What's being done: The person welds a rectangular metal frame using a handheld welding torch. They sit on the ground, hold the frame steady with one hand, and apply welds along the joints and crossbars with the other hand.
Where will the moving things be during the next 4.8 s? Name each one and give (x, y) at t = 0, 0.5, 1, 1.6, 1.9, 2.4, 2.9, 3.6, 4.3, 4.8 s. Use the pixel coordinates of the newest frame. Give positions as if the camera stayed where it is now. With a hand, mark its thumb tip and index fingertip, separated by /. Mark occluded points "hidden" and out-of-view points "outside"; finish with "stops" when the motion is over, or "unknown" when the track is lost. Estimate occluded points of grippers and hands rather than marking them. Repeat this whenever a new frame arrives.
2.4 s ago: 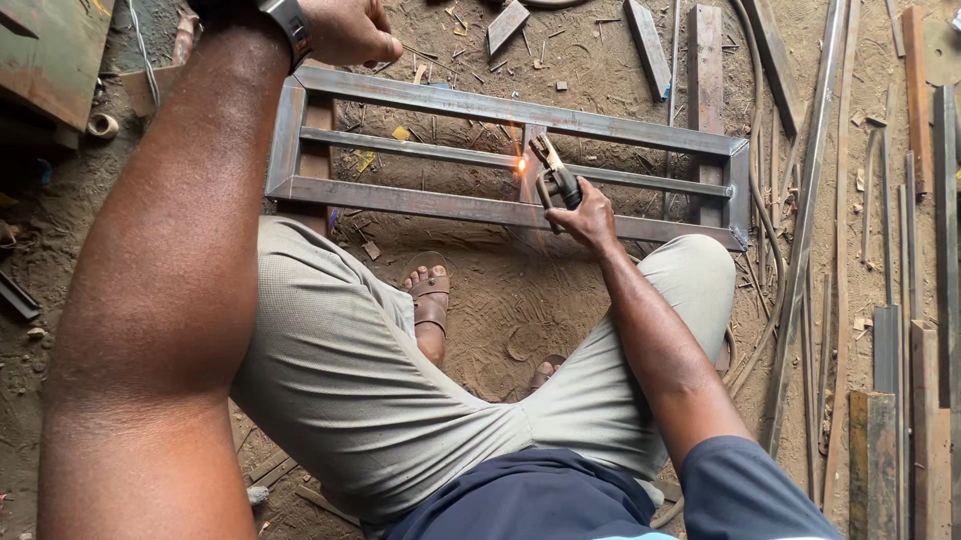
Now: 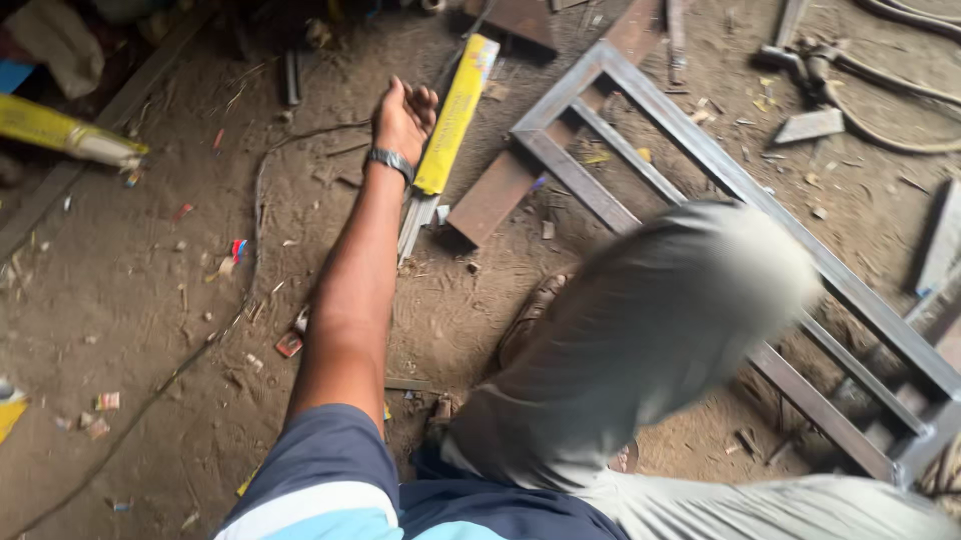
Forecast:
welding electrode holder: hidden hidden outside outside (960, 384) outside outside (945, 393) outside outside
grey coated welding electrode: hidden hidden hidden (542, 205) (866, 123) outside outside (931, 234) outside outside
thin bare filler wire: hidden hidden hidden hidden hidden outside outside (960, 100) outside hidden
left hand: (390, 57)/(410, 76) (401, 216)/(385, 196) (409, 248)/(395, 242) (479, 239)/(460, 241) (748, 73)/outside (918, 166)/(912, 119) (891, 188)/(876, 147) (886, 178)/(883, 137) (921, 126)/(922, 42) outside

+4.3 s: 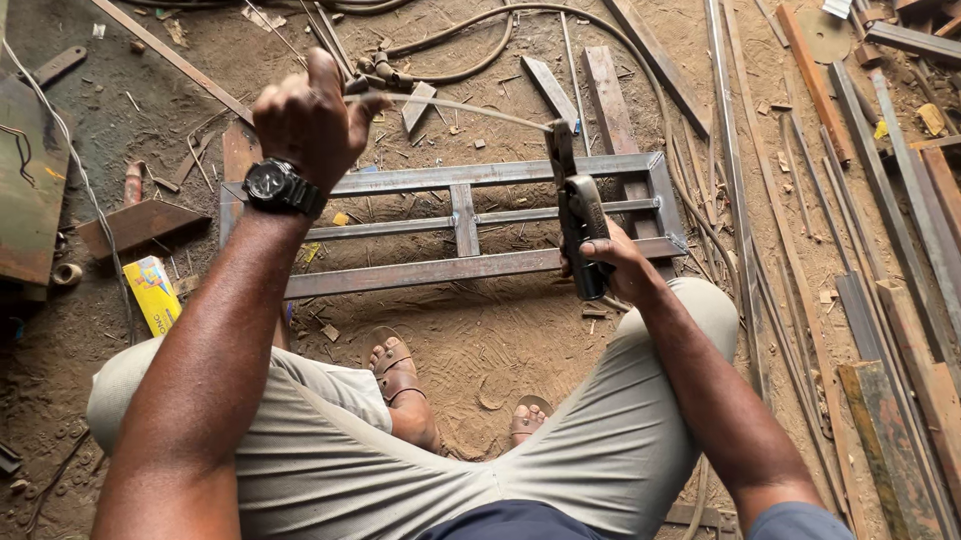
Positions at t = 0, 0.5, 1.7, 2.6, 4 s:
welding electrode holder: (578, 202) (616, 203) (702, 217) (557, 234) (580, 242)
grey coated welding electrode: (455, 105) (499, 122) (574, 134) (477, 179) (508, 182)
thin bare filler wire: (293, 50) hidden hidden hidden (255, 221)
left hand: (385, 105)/(320, 73) (294, 30)/(282, 39) unknown
right hand: (583, 249)/(567, 223) (605, 250)/(622, 217) (691, 304)/(751, 226) (545, 285)/(579, 223) (566, 268)/(582, 247)

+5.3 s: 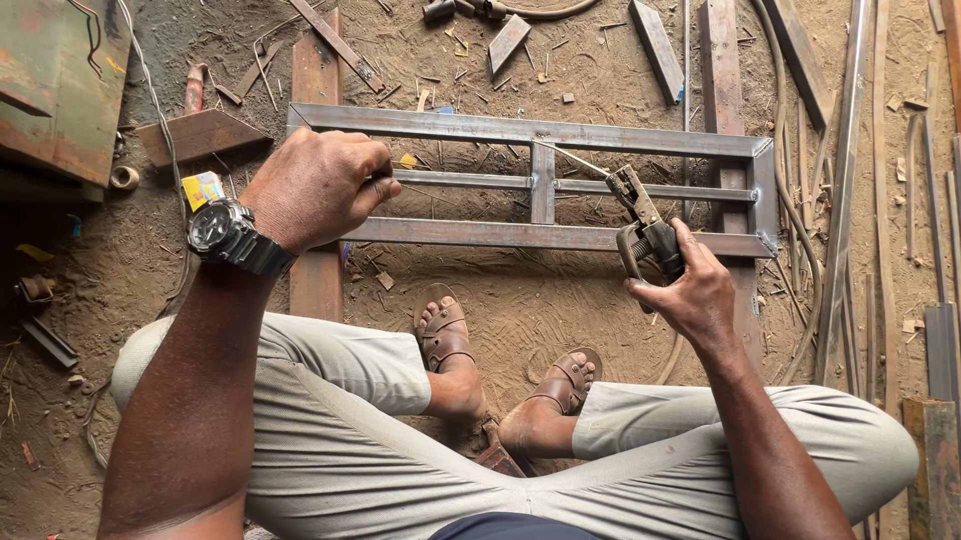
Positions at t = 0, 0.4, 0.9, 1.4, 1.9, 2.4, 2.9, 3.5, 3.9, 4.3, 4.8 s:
welding electrode holder: (647, 228) (639, 231) (690, 224) (653, 227) (651, 227) (649, 227) (652, 225) stops
grey coated welding electrode: (574, 156) (570, 159) (617, 145) (581, 155) (581, 160) (579, 157) stops
thin bare filler wire: (368, 174) (371, 172) (374, 175) (377, 179) (393, 183) (382, 179) stops
right hand: (630, 285)/(677, 218) (635, 281)/(671, 219) (669, 270)/(699, 229) (634, 283)/(682, 217) (631, 284)/(680, 218) (630, 283)/(679, 217) (633, 280)/(684, 215) stops

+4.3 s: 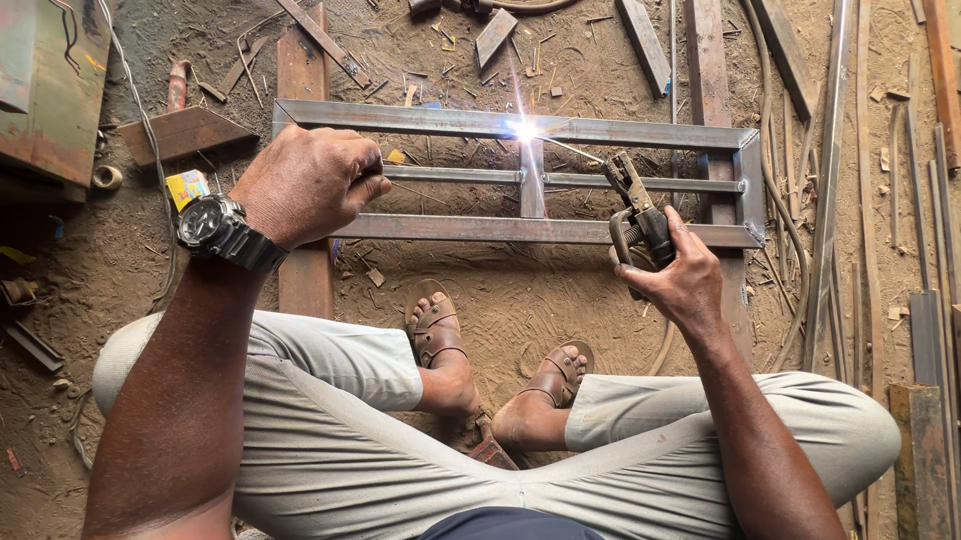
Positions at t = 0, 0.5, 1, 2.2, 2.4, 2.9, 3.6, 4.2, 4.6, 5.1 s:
thin bare filler wire: (366, 172) (365, 172) (366, 171) (367, 172) (367, 172) (366, 173) (389, 183) (370, 173) stops

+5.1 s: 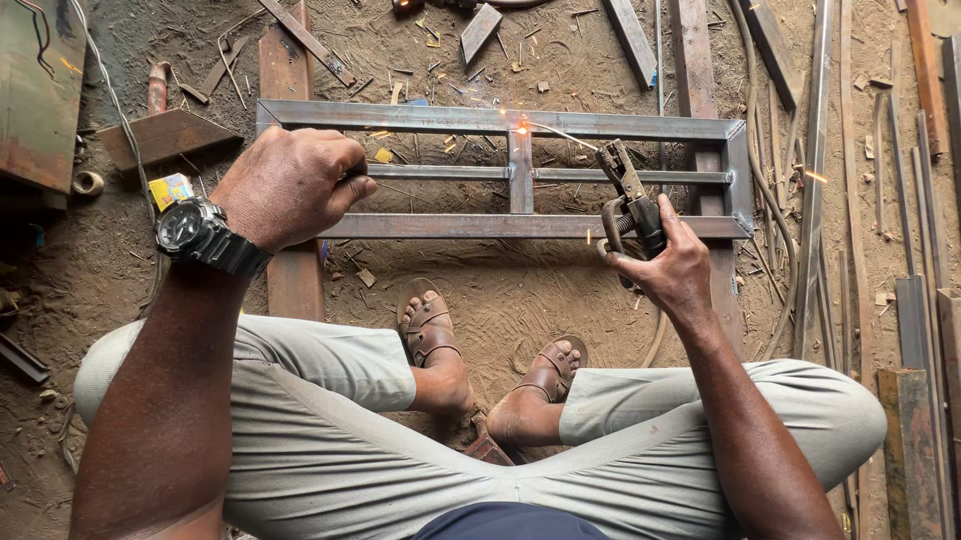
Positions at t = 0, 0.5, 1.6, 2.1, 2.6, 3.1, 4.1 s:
thin bare filler wire: (354, 172) (353, 172) (369, 181) (354, 173) (355, 175) (354, 174) (378, 182)

